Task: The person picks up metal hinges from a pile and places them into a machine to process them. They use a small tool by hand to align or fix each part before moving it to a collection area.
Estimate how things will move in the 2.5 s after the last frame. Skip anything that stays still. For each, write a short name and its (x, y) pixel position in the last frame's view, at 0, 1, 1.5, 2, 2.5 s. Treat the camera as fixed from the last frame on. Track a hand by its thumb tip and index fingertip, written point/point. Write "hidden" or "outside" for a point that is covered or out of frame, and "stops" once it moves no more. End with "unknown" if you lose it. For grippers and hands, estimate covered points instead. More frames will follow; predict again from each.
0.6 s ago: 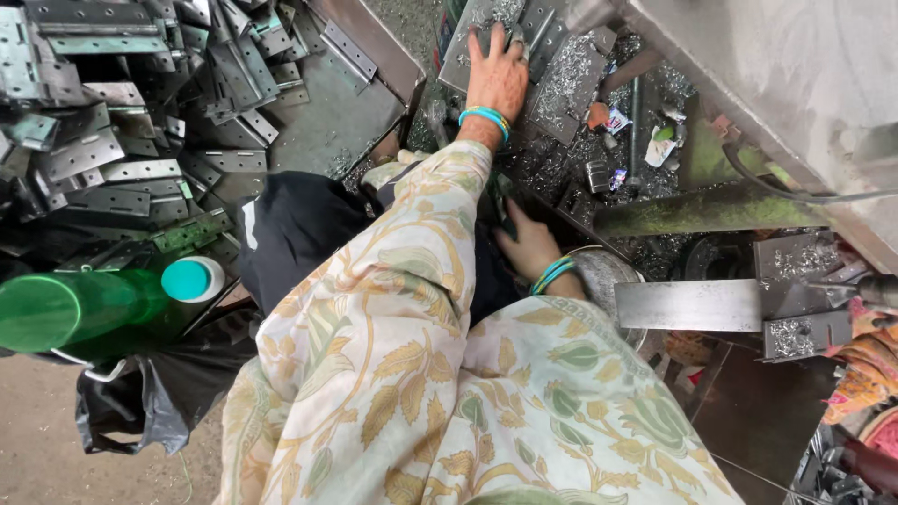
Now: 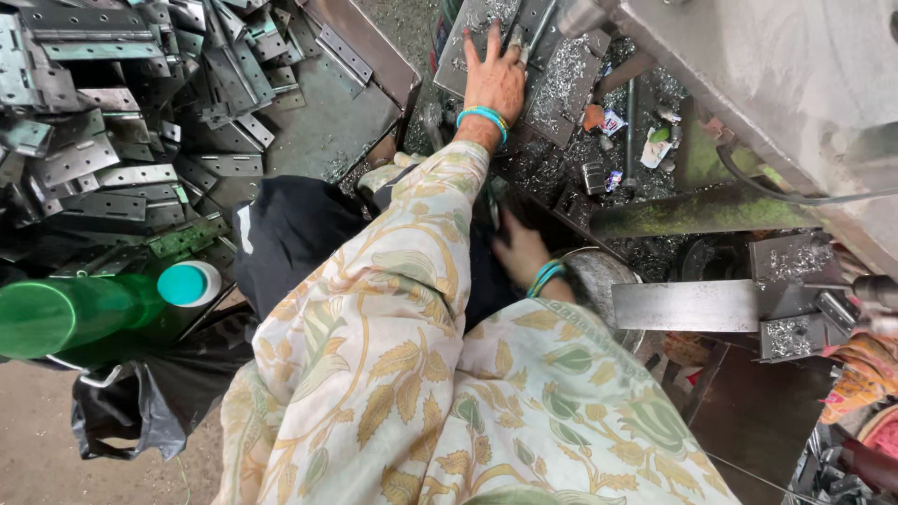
metal hinge: (533, 31) (526, 34) (507, 96) (512, 96) (568, 103)
dark machine lever handle: (497, 213) (489, 224) (496, 211) (505, 227) (504, 245)
left hand: (517, 74)/(519, 53) (509, 77)/(503, 62) (486, 140)/(483, 124) (495, 125)/(497, 105) (526, 93)/(527, 80)
right hand: (492, 239)/(504, 204) (484, 238)/(496, 213) (491, 226)/(502, 200) (505, 216)/(515, 190) (574, 138)/(587, 125)

